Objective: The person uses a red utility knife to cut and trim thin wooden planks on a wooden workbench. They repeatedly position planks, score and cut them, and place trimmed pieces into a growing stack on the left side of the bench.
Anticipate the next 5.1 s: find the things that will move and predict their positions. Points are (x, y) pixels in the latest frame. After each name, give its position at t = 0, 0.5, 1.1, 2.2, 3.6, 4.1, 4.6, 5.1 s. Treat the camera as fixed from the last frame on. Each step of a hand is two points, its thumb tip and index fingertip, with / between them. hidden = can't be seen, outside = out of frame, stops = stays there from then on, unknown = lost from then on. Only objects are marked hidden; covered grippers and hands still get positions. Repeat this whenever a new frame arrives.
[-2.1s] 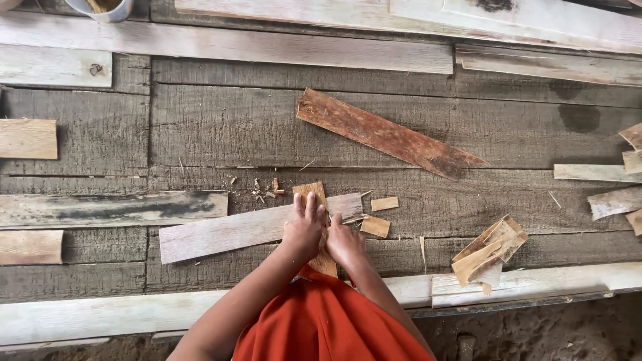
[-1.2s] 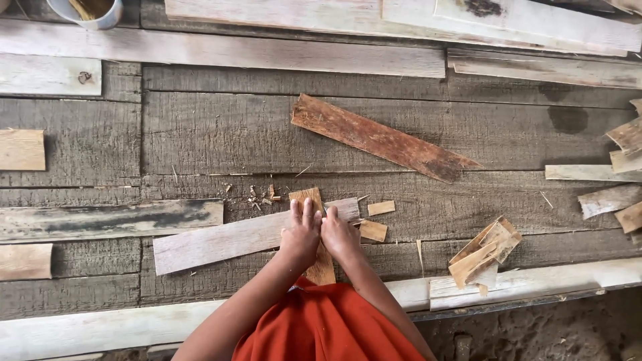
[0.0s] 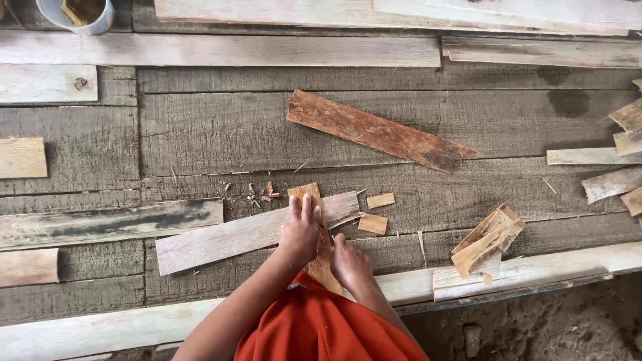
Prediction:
pale pinkish-white plank: (239, 236) (239, 236) (239, 236) (239, 236) (242, 238) (233, 242) (233, 242) (245, 221)
tan straightedge plank: (318, 239) (316, 235) (318, 234) (318, 236) (376, 198) stops
red utility knife: (333, 240) (325, 209) hidden (376, 198) (334, 224) (345, 222) stops
small pale square offcut: (342, 206) (342, 206) (342, 206) (353, 199) (355, 194) stops
left hand: (311, 254)/(315, 212) (312, 253)/(316, 211) (310, 242)/(317, 210) (307, 250)/(315, 213) (275, 236)/(288, 210) (295, 245)/(290, 214) (294, 239)/(294, 204) (274, 242)/(271, 244)
right hand: (332, 250)/(337, 249) (324, 216)/(328, 214) (331, 232)/(335, 223) (373, 199)/(372, 198) (334, 228)/(326, 219) (363, 215)/(371, 203) (343, 226)/(350, 202) (334, 213)/(332, 205)

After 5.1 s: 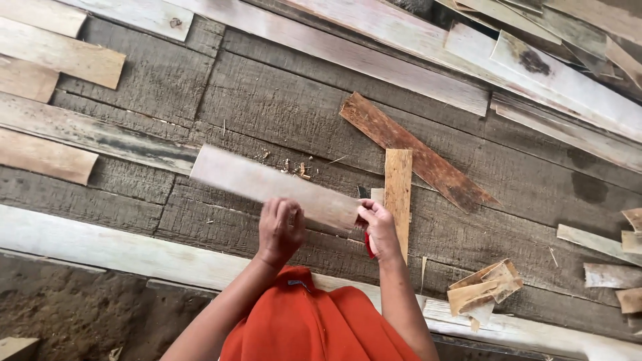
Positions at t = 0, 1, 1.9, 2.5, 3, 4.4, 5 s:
pale pinkish-white plank: (275, 188) (292, 196) (255, 202) (114, 181) (4, 181) outside (5, 182)
left hand: (299, 212)/(298, 211) (291, 192)/(288, 192) (253, 196)/(255, 196) (92, 187)/(87, 183) outside outside outside
right hand: (359, 207)/(358, 199) (361, 235)/(370, 228) (332, 230)/(336, 208) (171, 232)/(164, 203) (51, 219)/(36, 192) (26, 204)/(19, 186) (84, 207)/(90, 195)

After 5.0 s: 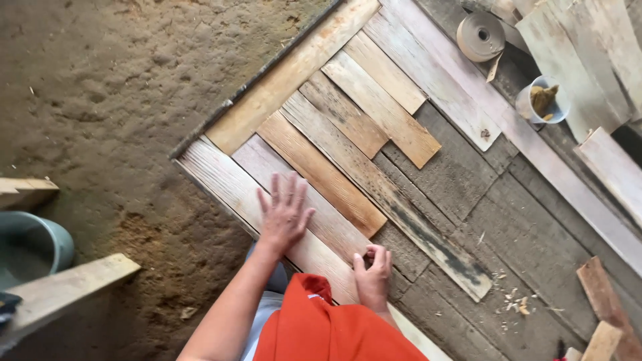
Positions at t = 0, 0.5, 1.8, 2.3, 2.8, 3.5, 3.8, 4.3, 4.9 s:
left hand: (314, 211)/(304, 183) (317, 207)/(321, 175) (317, 209)/(322, 178) (318, 206)/(320, 174) (315, 189)/(315, 176) (322, 188)/(323, 158) (322, 187)/(322, 156) (319, 189)/(323, 162) (320, 188)/(323, 161)
right hand: (358, 256)/(368, 250) (364, 245)/(374, 245) (367, 236)/(379, 233) (370, 224)/(370, 231) (371, 225)/(369, 234) (325, 223)/(341, 198) (358, 234)/(365, 228) (365, 254)/(378, 251) (362, 252)/(373, 248)

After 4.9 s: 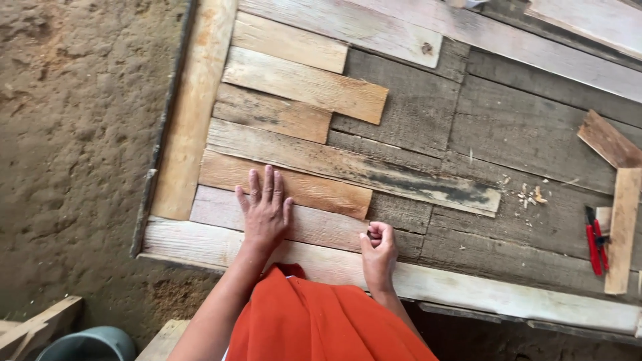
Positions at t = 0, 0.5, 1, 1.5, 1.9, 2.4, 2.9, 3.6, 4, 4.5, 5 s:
red utility knife: (596, 242) (596, 242) (596, 242) (596, 242) (596, 242) (596, 242) (596, 242) (596, 242) (596, 242) (595, 233) (640, 216)
left hand: (291, 200)/(279, 173) (292, 201)/(284, 174) (292, 201)/(293, 176) (299, 203)/(301, 178) (301, 203)/(299, 178) (307, 203)/(301, 177) (403, 236)/(414, 212) (479, 271)/(495, 252) (543, 273)/(555, 256) (613, 257)/(607, 261) (621, 241)/(603, 218)
right hand: (364, 235)/(373, 226) (365, 227)/(369, 216) (365, 219)/(363, 199) (365, 220)/(373, 202) (363, 216)/(367, 199) (365, 217)/(370, 197) (407, 232)/(409, 214) (511, 268)/(511, 256) (590, 256)/(603, 247) (608, 251)/(612, 246) (633, 230)/outside

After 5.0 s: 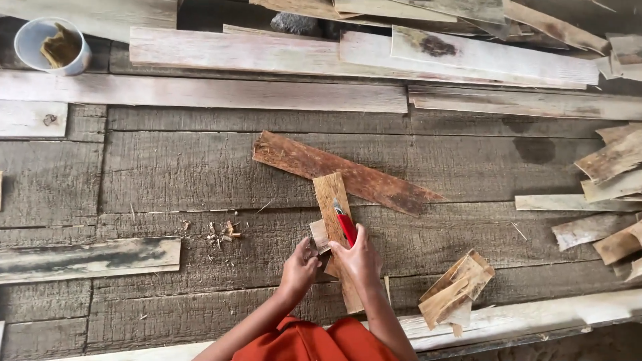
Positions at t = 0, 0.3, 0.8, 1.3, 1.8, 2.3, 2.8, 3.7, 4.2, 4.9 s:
tan straightedge plank: (341, 241) (329, 250) (320, 250) (279, 246) stops
red utility knife: (345, 225) (342, 235) (363, 248) (329, 227) (337, 261) (340, 256) (345, 232) (360, 241) (413, 261) (525, 319)
small pale square offcut: (319, 235) (319, 235) (319, 235) (319, 235) (336, 228) (325, 220) (314, 218) (311, 220) (376, 257) (463, 291)
small tan square offcut: (331, 267) (331, 267) (331, 267) (331, 267) (331, 267) (336, 269) (338, 245) (343, 243) (400, 260) (494, 300)
left hand: (315, 259)/(306, 237) (322, 237)/(315, 233) (318, 252)/(313, 244) (282, 253)/(276, 227) (317, 250)/(319, 224) (311, 232)/(310, 218) (302, 224)/(303, 216) (298, 235)/(293, 227) (330, 266)/(331, 259) (446, 333)/(455, 322)
right hand: (330, 243)/(359, 226) (327, 249)/(334, 251) (353, 259)/(364, 257) (329, 238)/(339, 229) (339, 275)/(347, 269) (343, 276)/(348, 264) (345, 255)/(354, 240) (338, 256)/(348, 241) (387, 268)/(395, 265) (510, 311)/(508, 316)

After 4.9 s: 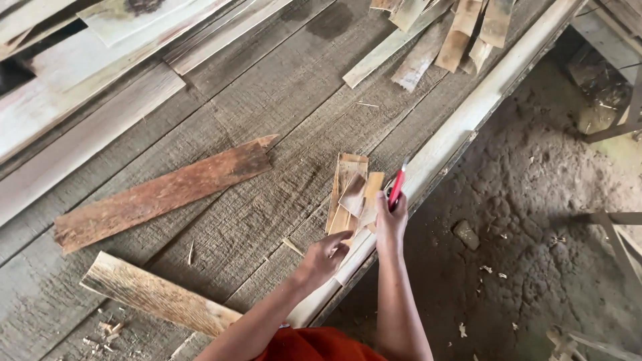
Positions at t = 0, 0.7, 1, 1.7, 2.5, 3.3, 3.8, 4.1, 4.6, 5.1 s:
tan straightedge plank: (169, 299) (167, 295) (169, 294) (181, 259) (155, 287) (186, 239) (200, 195) (252, 182) (243, 192) (242, 174)
red utility knife: (397, 187) (200, 286) (182, 290) (176, 197) (220, 195) (204, 250) (224, 216) (259, 182) (262, 203) (263, 200)
reddish-brown plank with pointed end: (166, 195) (166, 195) (166, 195) (166, 195) (223, 222) (125, 296) (85, 293) (165, 244) (182, 310) (184, 315)
left hand: (347, 251)/(352, 235) (167, 312)/(141, 301) (152, 316)/(123, 317) (171, 267)/(173, 255) (143, 299)/(133, 295) (101, 324)/(90, 307) (76, 328)/(21, 331) (151, 262)/(119, 244) (186, 293)/(179, 274) (248, 256)/(216, 235)
right hand: (378, 192)/(386, 195) (200, 295)/(202, 281) (187, 309)/(185, 290) (184, 209)/(173, 182) (225, 216)/(232, 209) (211, 270)/(208, 232) (207, 250)/(230, 207) (235, 208)/(260, 184) (256, 229)/(264, 190) (256, 213)/(269, 209)

